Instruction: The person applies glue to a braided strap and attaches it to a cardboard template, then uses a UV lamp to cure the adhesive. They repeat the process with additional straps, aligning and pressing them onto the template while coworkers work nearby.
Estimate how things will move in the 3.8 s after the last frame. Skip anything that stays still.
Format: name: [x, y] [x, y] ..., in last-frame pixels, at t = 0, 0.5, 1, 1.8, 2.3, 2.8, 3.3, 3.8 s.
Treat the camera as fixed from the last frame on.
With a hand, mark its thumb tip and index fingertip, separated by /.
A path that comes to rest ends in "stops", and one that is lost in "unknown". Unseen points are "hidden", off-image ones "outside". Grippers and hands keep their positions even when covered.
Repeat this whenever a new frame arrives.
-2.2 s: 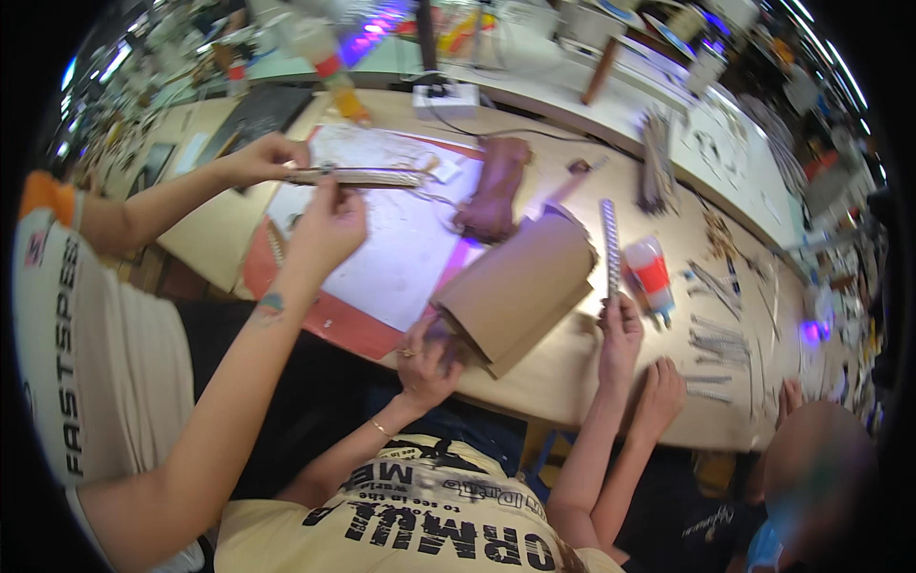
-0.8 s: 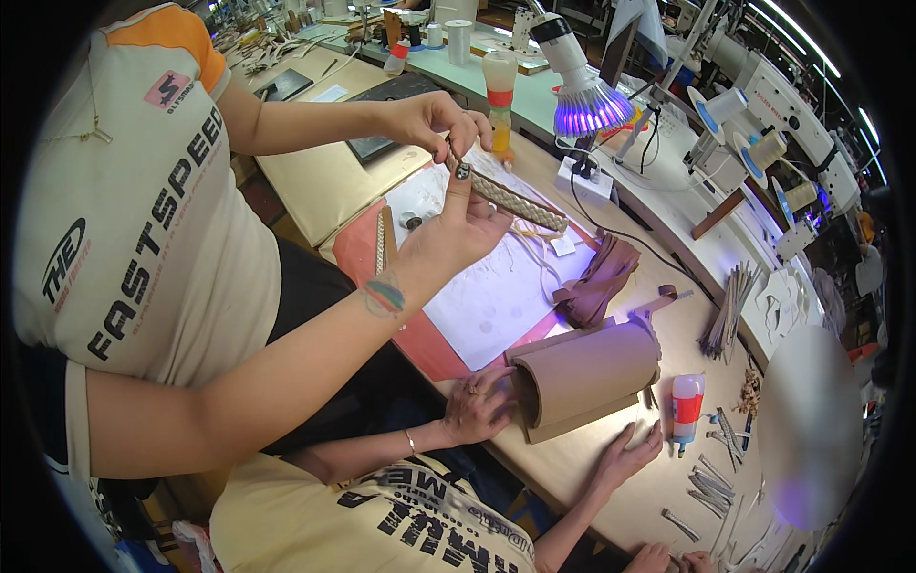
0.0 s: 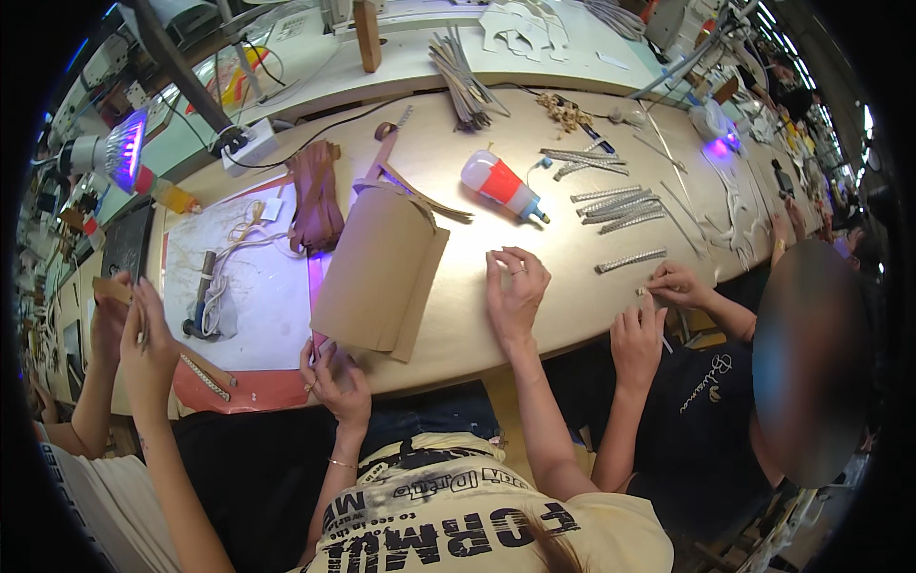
glue bottle with red label: [499, 183] [499, 183] [503, 175] [526, 330] [525, 338] [523, 340] [528, 336] [564, 337]
silver braided strap: hidden hidden hidden [577, 166] [577, 166] [587, 162] [573, 189] [520, 259]
left hand: [349, 362]/[332, 345] [347, 361]/[325, 345] [460, 337]/[454, 320] [555, 150]/[554, 148] [539, 156]/[536, 150] [575, 195]/[569, 191] [540, 207]/[535, 208] [478, 289]/[477, 287]
right hand: [497, 258]/[502, 251] [587, 187]/[597, 181] [490, 202]/[520, 177] [556, 338]/[493, 312] [548, 347]/[488, 320] [549, 349]/[490, 315] [556, 347]/[490, 319] [612, 359]/[533, 315]

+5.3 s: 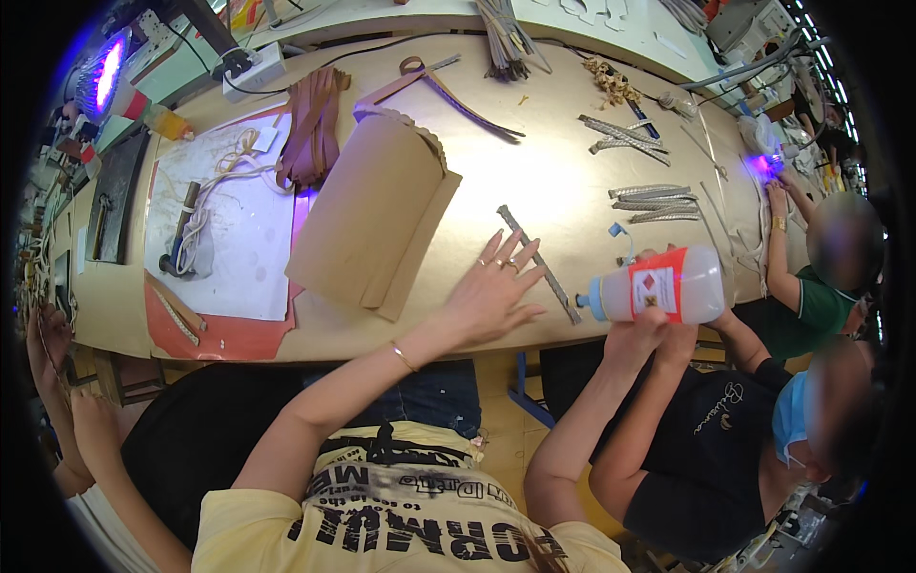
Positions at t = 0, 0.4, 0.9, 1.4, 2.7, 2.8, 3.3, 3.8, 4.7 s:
glue bottle with red label: [654, 288] [627, 215] [588, 172] [582, 174] [569, 242] [565, 251] [554, 288] [542, 319] [617, 371]
silver braided strap: [540, 264] [510, 262] [507, 270] [507, 273] [510, 275] [510, 276] [509, 269] [508, 269] [472, 243]
left hand: [540, 309]/[539, 264] [537, 289]/[540, 257] [513, 284]/[518, 252] [514, 284]/[519, 253] [487, 351]/[485, 327] [487, 352]/[484, 329] [485, 348]/[471, 332] [483, 346]/[473, 327] [506, 210]/[511, 172]
right hand: [652, 313]/[667, 250] [593, 209]/[628, 200] [548, 164]/[589, 158] [549, 165]/[586, 160] [532, 234]/[561, 223] [527, 244]/[556, 233] [518, 282]/[554, 262] [502, 313]/[534, 292] [606, 386]/[609, 328]

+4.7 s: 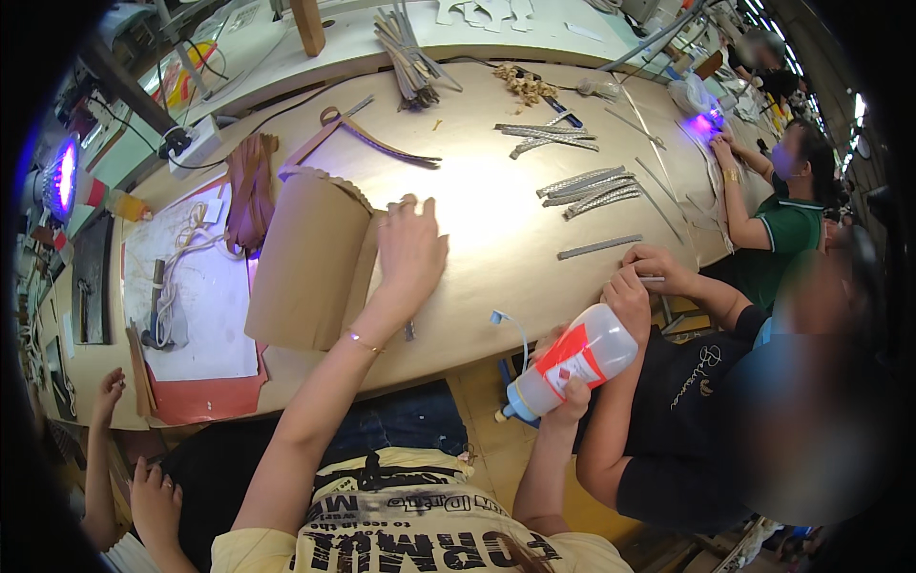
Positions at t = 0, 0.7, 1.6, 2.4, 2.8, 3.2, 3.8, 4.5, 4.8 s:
glue bottle with red label: [572, 364] [577, 385] [605, 342] [485, 180] [483, 185] [493, 199] [501, 224] [515, 277] [518, 298]
silver braided strap: [541, 140] [539, 164] [485, 275] [462, 293] stops
left hand: [439, 233]/[435, 196] [502, 174]/[498, 176] [496, 305]/[484, 270] [479, 319]/[474, 280] [480, 321]/[475, 282] [493, 363]/[489, 334] [490, 366]/[494, 342] [474, 365]/[475, 355] [476, 365]/[473, 357]
right hand: [562, 381]/[559, 324] [565, 412]/[570, 344] [590, 360]/[607, 284] [448, 186]/[482, 163] [446, 191]/[480, 166] [458, 204]/[483, 182] [460, 233]/[488, 210] [477, 281]/[502, 261] [479, 303]/[509, 278]

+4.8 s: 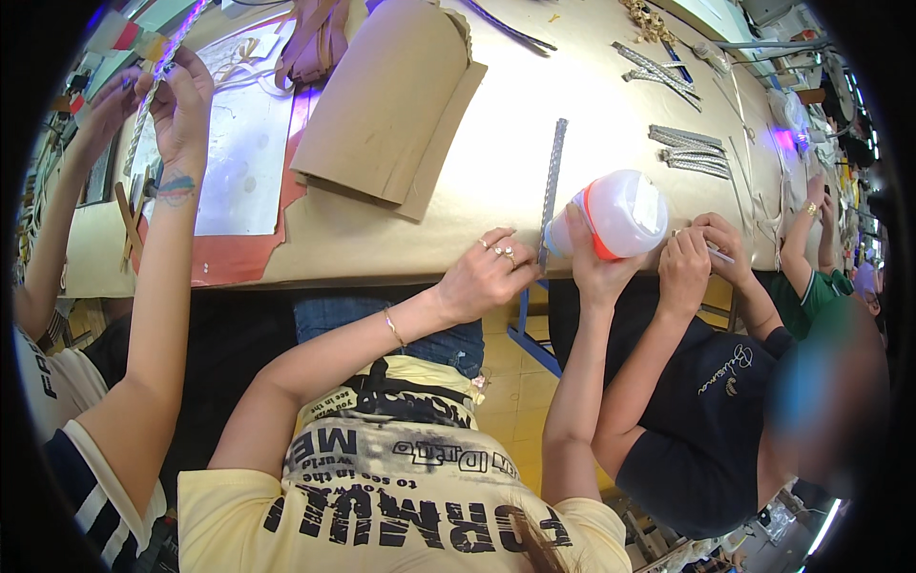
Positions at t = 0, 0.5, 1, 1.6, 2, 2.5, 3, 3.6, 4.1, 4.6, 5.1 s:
glue bottle with red label: [610, 218] [607, 249] [651, 321] [635, 324] [628, 346] [627, 345] [636, 345] [688, 229] [644, 112] [636, 117] [618, 140]
silver braided strap: [551, 191] [554, 191] [543, 195] [511, 144] [489, 112] stops
silver braided strap: hidden hidden hidden hidden [649, 77] [690, 112] [518, 228] [530, 186] [538, 187] [536, 191] [538, 194]
left hand: [530, 278]/[530, 269] [532, 280]/[529, 268] [557, 192]/[545, 144] [510, 89]/[514, 59] [638, 120]/[636, 118] [657, 108]/[654, 103] [517, 162]/[505, 172] [557, 162]/[558, 149] [528, 221]/[530, 200] [528, 221]/[528, 200] [527, 229]/[526, 203]
right hand: [566, 209]/[605, 193] [571, 243]/[607, 225] [636, 320]/[660, 285] [617, 324]/[642, 291] [601, 361]/[627, 305] [600, 359]/[629, 305] [609, 369]/[644, 296] [664, 203]/[697, 196] [607, 96]/[654, 96] [601, 101]/[643, 99] [579, 127]/[620, 119]

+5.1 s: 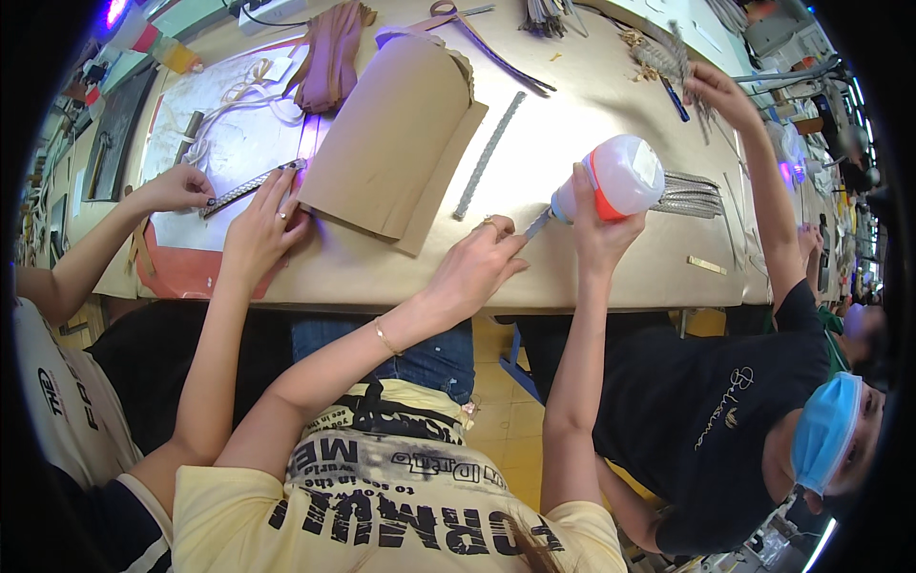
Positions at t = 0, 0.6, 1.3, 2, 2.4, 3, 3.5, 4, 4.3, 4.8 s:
glue bottle with red label: [611, 182] [592, 203] [560, 230] [532, 261] [594, 269] [623, 311] [638, 303] [590, 69] [569, 64] [566, 58]
silver braided strap: [532, 232] [513, 251] [496, 270] [564, 196] [526, 235] [540, 215] [525, 227] [412, 255] [295, 153] [315, 112]
left hand: [521, 266]/[521, 241] [481, 290]/[480, 276] [479, 293]/[480, 276] [472, 299]/[469, 281] [477, 307]/[470, 271] [508, 247]/[528, 210] [497, 253]/[517, 209] [382, 290]/[418, 228] [258, 189]/[329, 140] [283, 142]/[326, 101]
right hand: [574, 170]/[615, 161] [553, 193]/[584, 182] [510, 230]/[556, 205] [484, 259]/[516, 239] [606, 259]/[593, 243] [651, 306]/[623, 280] [653, 303]/[639, 268] [557, 75]/[605, 48] [559, 86]/[583, 36] [354, 70]/[352, 71]

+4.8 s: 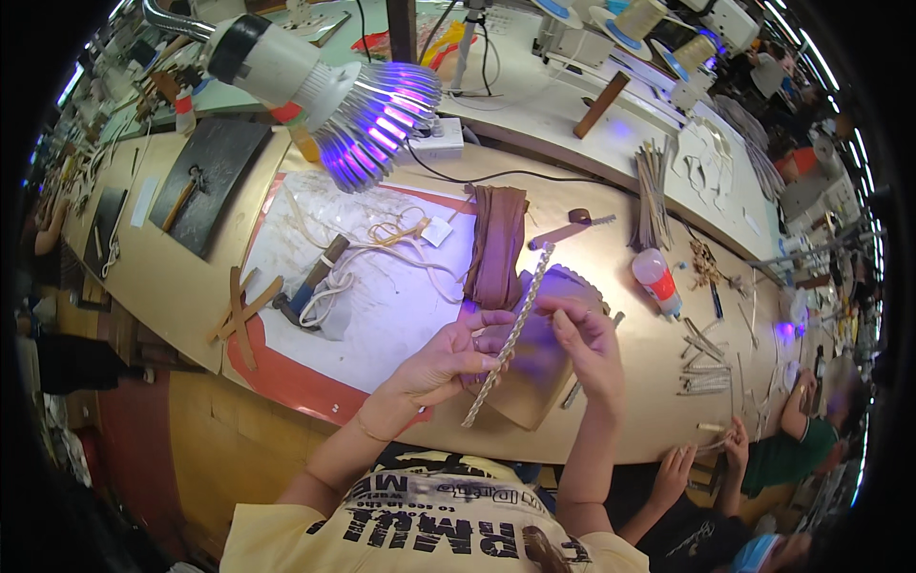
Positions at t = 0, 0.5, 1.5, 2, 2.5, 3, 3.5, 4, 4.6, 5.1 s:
silver braided strap: [511, 337] [517, 405] [667, 423] [649, 392] [634, 421] [641, 462] [616, 459] [602, 469] [575, 395] [510, 275]
brown leather strip: hidden hidden [494, 239] [489, 244] [501, 401] [546, 438] [567, 441] [582, 468] [556, 383] [516, 325]
left hand: [492, 364]/[509, 317] [474, 400]/[485, 363] [503, 197]/[486, 180] [496, 201]/[481, 198] [495, 392]/[487, 366] [583, 419]/[592, 366] [576, 440]/[582, 414] [577, 459]/[581, 392] [547, 363]/[531, 312] [490, 311]/[467, 276]
right hand: [552, 318]/[540, 306] [549, 389]/[535, 384] [684, 413]/[680, 398] [665, 377]/[659, 363] [638, 429]/[634, 408] [643, 470]/[639, 453] [616, 464]/[614, 448] [602, 475]/[596, 466] [571, 390]/[561, 385] [494, 268]/[487, 264]

